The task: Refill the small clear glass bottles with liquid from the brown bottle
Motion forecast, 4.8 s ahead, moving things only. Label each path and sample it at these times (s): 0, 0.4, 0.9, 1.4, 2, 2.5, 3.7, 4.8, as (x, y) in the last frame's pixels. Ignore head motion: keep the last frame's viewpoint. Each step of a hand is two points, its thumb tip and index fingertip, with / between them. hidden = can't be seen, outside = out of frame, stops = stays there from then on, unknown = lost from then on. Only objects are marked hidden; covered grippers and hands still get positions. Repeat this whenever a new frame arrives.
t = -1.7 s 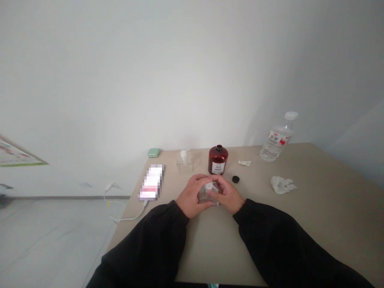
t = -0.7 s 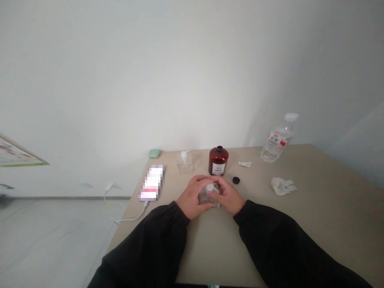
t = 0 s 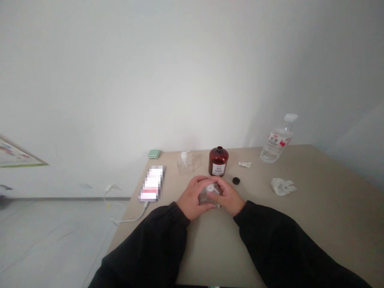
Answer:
left hand: (216, 207)/(215, 180) (216, 207)/(213, 181) (216, 207)/(211, 182) (215, 207)/(208, 184) (217, 207)/(211, 182) stops

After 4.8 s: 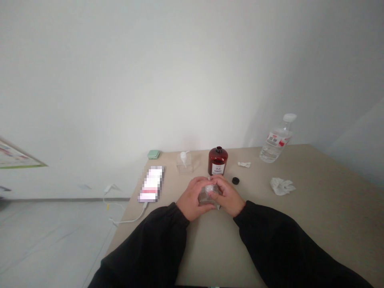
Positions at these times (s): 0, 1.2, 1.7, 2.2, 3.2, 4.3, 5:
small clear square bottle with white cap: (208, 195) (208, 196) (208, 194) (205, 192) (196, 156) hidden (198, 161)
left hand: (216, 208)/(214, 183) (215, 208)/(213, 183) (214, 203)/(214, 182) (213, 207)/(199, 171) (184, 177)/(182, 169) (184, 175)/(177, 159) (183, 176)/(181, 161)
right hand: (207, 192)/(207, 186) (209, 192)/(203, 185) (208, 189)/(205, 185) (207, 191)/(203, 184) (193, 146)/(192, 147) unknown

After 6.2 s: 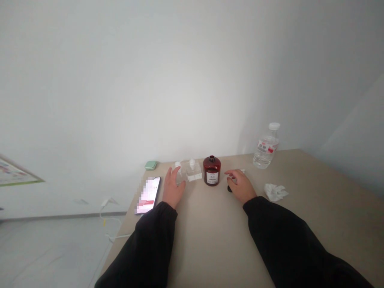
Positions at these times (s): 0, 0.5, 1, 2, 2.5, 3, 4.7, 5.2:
brown bottle with white label: (212, 171) (212, 171) (210, 171) (202, 186) (213, 194) (217, 202) (209, 201) (205, 184)
large crumpled white tissue: (275, 192) (275, 192) (275, 192) (251, 185) (237, 182) (215, 189) (265, 189) (272, 190)
left hand: (182, 181)/(179, 168) (192, 192)/(184, 175) (215, 199)/(203, 177) (211, 193)/(197, 177) (219, 208)/(208, 182) (224, 219)/(215, 190) (217, 216)/(211, 183) (200, 193)/(191, 174)
right hand: (229, 178)/(225, 174) (228, 180)/(224, 178) (207, 177)/(217, 159) (254, 180)/(255, 175) (234, 181)/(233, 177) (219, 191)/(211, 191) (262, 194)/(256, 186) (203, 195)/(209, 169)

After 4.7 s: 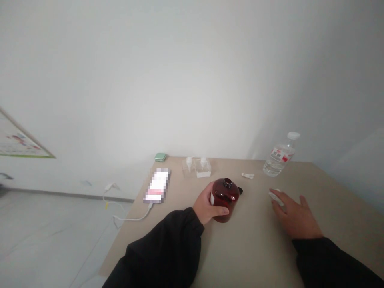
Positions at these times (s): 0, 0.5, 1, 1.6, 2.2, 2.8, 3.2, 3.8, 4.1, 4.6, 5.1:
small clear square bottle with white cap: (189, 168) (189, 168) (189, 168) (188, 168) (219, 197) stops
brown bottle with white label: (224, 199) (220, 182) (230, 167) stops
left hand: (231, 214)/(224, 182) (215, 190)/(206, 171) (195, 172)/(183, 157) (193, 172)/(181, 159) (226, 211)/(217, 183) (226, 212)/(227, 186) (226, 213)/(227, 185) (226, 212)/(226, 186) (226, 212)/(225, 185) (224, 210)/(222, 185) (226, 211)/(227, 188)
right hand: (273, 201)/(267, 192) (215, 193)/(224, 169) (223, 173)/(238, 160) (243, 176)/(246, 173) (219, 193)/(218, 189) (216, 193)/(213, 191) stops

